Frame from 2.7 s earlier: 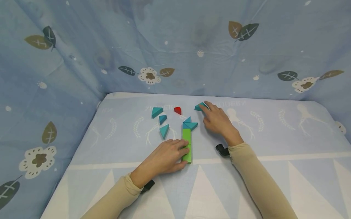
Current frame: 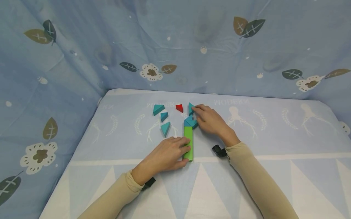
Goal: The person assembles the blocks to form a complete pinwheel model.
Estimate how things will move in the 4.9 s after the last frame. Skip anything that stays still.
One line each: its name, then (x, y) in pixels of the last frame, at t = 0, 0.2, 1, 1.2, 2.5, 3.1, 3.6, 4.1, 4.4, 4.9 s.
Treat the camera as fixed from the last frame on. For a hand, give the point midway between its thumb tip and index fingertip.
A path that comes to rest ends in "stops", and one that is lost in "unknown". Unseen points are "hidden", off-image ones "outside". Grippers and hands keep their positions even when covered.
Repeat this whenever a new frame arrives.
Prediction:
left hand: (187, 155) (187, 155) (188, 155) (188, 155) (188, 155) (188, 155) (188, 155) (189, 154) (187, 149) (173, 116)
right hand: (194, 111) (191, 112) (189, 116) (188, 117) unknown

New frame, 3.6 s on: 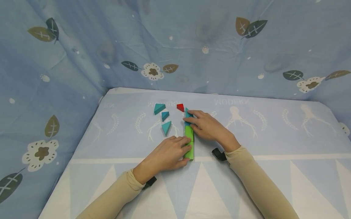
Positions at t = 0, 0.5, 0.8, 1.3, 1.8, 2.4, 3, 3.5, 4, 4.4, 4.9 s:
left hand: (188, 154) (189, 153) (188, 148) (175, 115) (181, 111) (180, 111) (178, 110) (177, 109) (175, 111) (177, 116) (178, 115)
right hand: (186, 123) (186, 122) (189, 119) (186, 138) (185, 146) unknown

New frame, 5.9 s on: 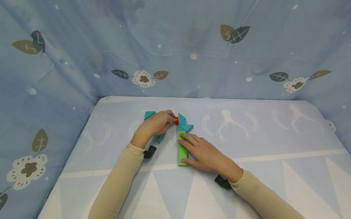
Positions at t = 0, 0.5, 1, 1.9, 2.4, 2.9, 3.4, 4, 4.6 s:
left hand: (172, 123) (173, 122) (173, 123) (175, 130) (175, 133) (174, 133) (174, 134) (174, 130) (151, 117)
right hand: (178, 152) (178, 152) (178, 152) (178, 152) (180, 146) (182, 145) (181, 145) (181, 145) (178, 151)

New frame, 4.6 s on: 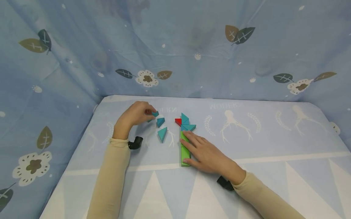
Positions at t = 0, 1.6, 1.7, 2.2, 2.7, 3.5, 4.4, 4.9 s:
large teal triangle block: (155, 114) (155, 114) (155, 114) (155, 114) (154, 114) (160, 118) (168, 122) (173, 123)
small blue triangle block: (160, 122) (147, 123) (147, 123) (147, 124) (147, 124) (147, 124) hidden hidden
left hand: (154, 116) (147, 121) (147, 122) (147, 119) (148, 113) (156, 117) (164, 121) (168, 122)

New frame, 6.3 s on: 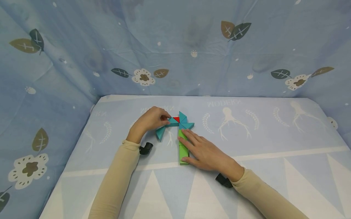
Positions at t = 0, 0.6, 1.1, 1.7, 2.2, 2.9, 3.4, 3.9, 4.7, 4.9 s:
small blue triangle block: (146, 123) (146, 123) (146, 123) (146, 123) (146, 123) (146, 123) (146, 123) (145, 123) (155, 126) (156, 126)
large teal triangle block: (160, 133) (160, 133) (160, 133) (160, 133) (160, 131) (157, 131) (145, 136) stops
left hand: (169, 121) (169, 122) (169, 121) (164, 116) (163, 131) (157, 133) (145, 131) (144, 121) (151, 125) (152, 128)

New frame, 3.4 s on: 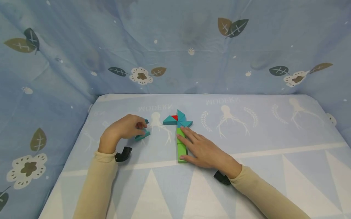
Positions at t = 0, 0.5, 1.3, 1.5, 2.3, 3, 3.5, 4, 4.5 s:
small blue triangle block: (146, 122) (143, 122) (153, 125) (154, 125) (164, 128) (168, 128) (172, 126) stops
left hand: (143, 130) (142, 120) (149, 124) (150, 127) (160, 130) (165, 130) (168, 129) stops

